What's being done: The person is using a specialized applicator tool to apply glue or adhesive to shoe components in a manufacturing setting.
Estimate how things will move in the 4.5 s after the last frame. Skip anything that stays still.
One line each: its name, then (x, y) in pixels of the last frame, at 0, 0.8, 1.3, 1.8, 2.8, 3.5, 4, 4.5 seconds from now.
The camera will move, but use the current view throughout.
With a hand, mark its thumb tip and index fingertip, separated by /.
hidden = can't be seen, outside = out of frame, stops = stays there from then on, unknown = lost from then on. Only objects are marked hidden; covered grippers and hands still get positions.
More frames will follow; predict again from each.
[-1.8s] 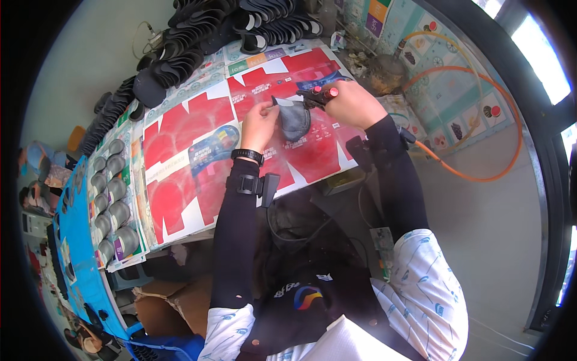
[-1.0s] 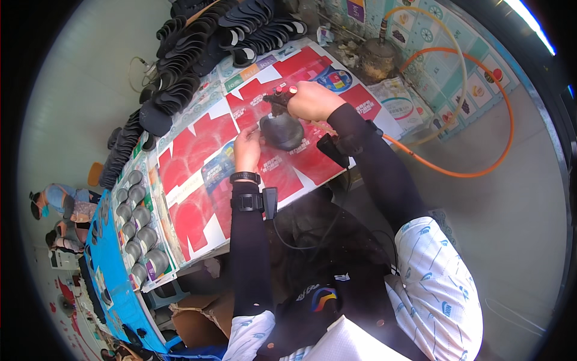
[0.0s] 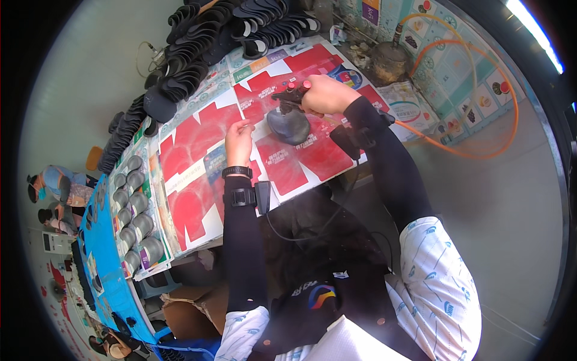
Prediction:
black spray gun with red knobs: (293, 95) (335, 90) (367, 101) (364, 112) stops
black shoe toe piece with white patch: (288, 125) (289, 123) (243, 144) (190, 196) stops
left hand: (250, 123)/(250, 119) (270, 119)/(271, 124) (229, 138)/(232, 138) (186, 199)/(183, 197) (159, 282)/(159, 279) (143, 260)/(144, 260) (149, 257)/(150, 255) (148, 263)/(151, 259)
right hand: (313, 107)/(312, 105) (345, 105)/(342, 93) (378, 109)/(368, 87) (336, 145)/(322, 132) (331, 153)/(317, 141) (326, 156)/(314, 145) (325, 157)/(317, 147) (330, 164)/(318, 153)

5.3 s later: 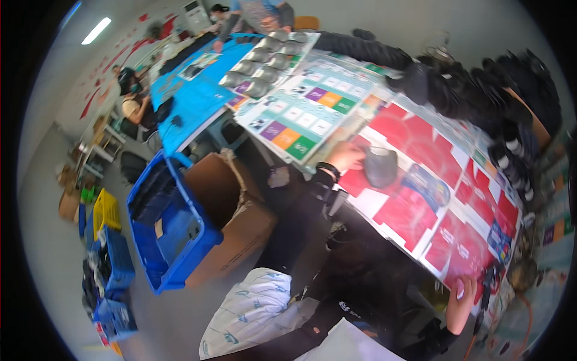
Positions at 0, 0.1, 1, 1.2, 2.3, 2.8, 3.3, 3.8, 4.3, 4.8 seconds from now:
black shoe toe piece with white patch: (380, 167) (381, 166) (309, 65) (310, 65) (317, 69) stops
black shoe toe piece with white patch: hidden hidden (395, 83) (395, 83) (395, 83) (395, 84) (391, 60) (318, 240) (295, 247) (322, 194)
left hand: (364, 150)/(363, 152) (364, 151)/(362, 153) (297, 64)/(299, 64) (301, 74)/(296, 72) (307, 68)/(310, 70) (385, 79)/(383, 79) (369, 57)/(368, 53) (305, 234)/(304, 217) (288, 234)/(294, 221) (302, 186)/(308, 183)
right hand: (458, 285)/(463, 276) (457, 281)/(462, 273) (411, 275)/(411, 260) (419, 261)/(416, 245) (428, 256)/(427, 241) (434, 264)/(435, 250) (435, 273)/(435, 259) (391, 297)/(388, 289) (400, 287)/(396, 279) (437, 282)/(443, 290)

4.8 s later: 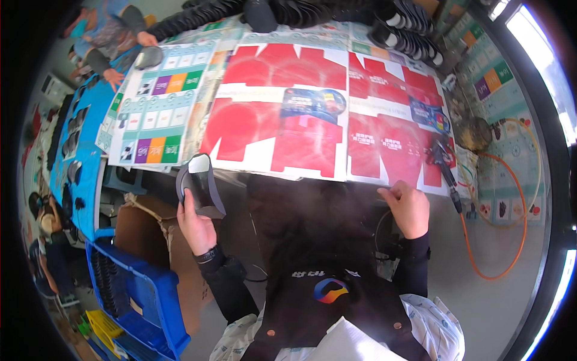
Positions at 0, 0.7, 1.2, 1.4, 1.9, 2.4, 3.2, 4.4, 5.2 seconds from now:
black spray gun with red knobs: (441, 158) (441, 158) (441, 159) (434, 167) (429, 168) (458, 151) (360, 88) (368, 108) (369, 96)
black shoe toe piece with white patch: (200, 186) (237, 117) (212, 152) (204, 149) (220, 150) (212, 131) (325, 116) (328, 105) (327, 111)
left hand: (186, 188)/(191, 179) (214, 138)/(215, 132) (199, 164)/(203, 167) (190, 160)/(193, 168) (207, 162)/(212, 164) (201, 150)/(201, 146) (306, 128)/(302, 131) (311, 123)/(306, 123) (304, 129)/(301, 129)
right hand: (383, 190)/(396, 193) (391, 201)/(402, 206) (435, 177)/(443, 172) (436, 180)/(444, 161) (430, 183)/(437, 161) (453, 158)/(453, 149) (362, 93)/(363, 97) (378, 115)/(372, 114) (372, 104)/(368, 105)

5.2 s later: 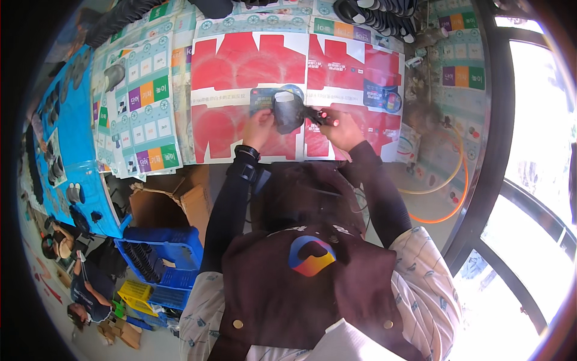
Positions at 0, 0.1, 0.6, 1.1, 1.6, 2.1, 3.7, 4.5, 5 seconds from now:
black spray gun with red knobs: (319, 116) (316, 126) (319, 126) (319, 129) (312, 104) (306, 108) (373, 115) (374, 120) (356, 115)
black shoe toe piece with white patch: (288, 111) (287, 111) (289, 110) (290, 110) (287, 111) (289, 112) (284, 98) (116, 104) (113, 95)
left hand: (270, 114)/(268, 110) (270, 114)/(268, 110) (274, 113)/(271, 109) (283, 112)/(275, 108) (265, 111)/(259, 109) (218, 120)/(219, 118) (266, 94)/(268, 94) (116, 117)/(117, 114) (130, 103)/(128, 106)
right hand: (321, 124)/(320, 115) (321, 131)/(319, 122) (325, 131)/(323, 123) (327, 132)/(325, 127) (314, 113)/(312, 114) (311, 119)/(313, 124) (375, 126)/(369, 115) (377, 132)/(371, 121) (359, 129)/(353, 119)

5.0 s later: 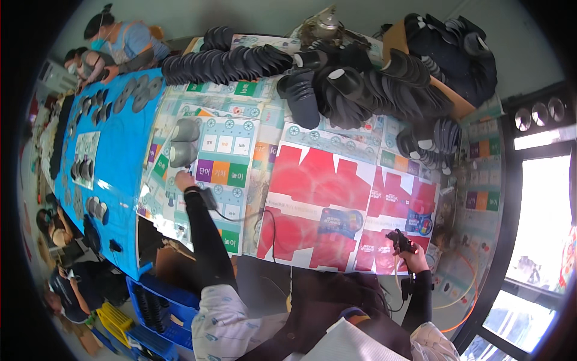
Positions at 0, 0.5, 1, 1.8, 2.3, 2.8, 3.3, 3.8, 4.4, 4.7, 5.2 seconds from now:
black spray gun with red knobs: (401, 242) (410, 258) (409, 252) (404, 251) (405, 252) (411, 250) (403, 268) (383, 250) (386, 247) (387, 243) (393, 238)
black shoe toe piece with white patch: (304, 106) (309, 109) (299, 168) (295, 225) (305, 218) (327, 216) (352, 236) (355, 233) (356, 233) (356, 234) (357, 240)
left hand: (190, 164)/(186, 165) (309, 120)/(296, 107) (292, 161)/(280, 155) (289, 213)/(280, 202) (299, 216)/(291, 205) (320, 210)/(315, 205) (343, 230)/(333, 226) (345, 228)/(337, 221) (343, 228)/(341, 222) (343, 228)/(341, 223) (341, 230)/(334, 220)
right hand: (402, 253)/(398, 245) (409, 267)/(408, 257) (409, 265)/(408, 254) (407, 260)/(405, 254) (406, 263)/(404, 254) (411, 260)/(409, 255) (404, 275)/(405, 266) (387, 255)/(385, 250) (389, 251)/(388, 247) (390, 249)/(389, 243) (392, 245)/(387, 238)

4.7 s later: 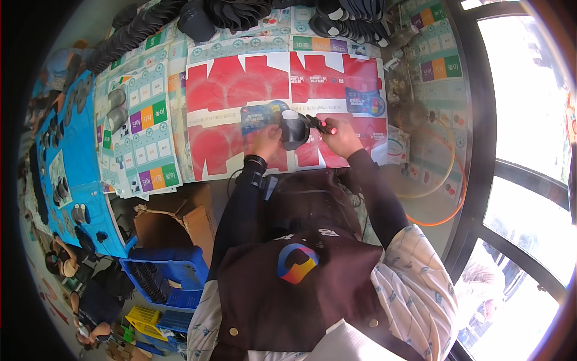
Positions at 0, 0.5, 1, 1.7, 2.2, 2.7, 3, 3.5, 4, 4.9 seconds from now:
black spray gun with red knobs: (319, 125) (331, 121) (327, 127) (321, 137) (315, 130) (318, 122) (318, 131) (313, 141) (323, 127) (313, 121)
left hand: (277, 127)/(276, 123) (263, 125)/(257, 118) (229, 321)/(305, 311) (263, 119)/(259, 115) (273, 128)/(271, 123) (276, 128)/(274, 123) (275, 129)/(273, 124) (276, 129)/(274, 123) (284, 127)/(278, 123) (246, 128)/(245, 129)
right hand: (324, 130)/(323, 125) (333, 129)/(325, 123) (326, 127)/(320, 125) (327, 147)/(329, 141) (319, 135)/(317, 129) (319, 126)/(319, 121) (320, 135)/(316, 128) (317, 142)/(315, 137) (330, 129)/(328, 128) (312, 131)/(310, 129)

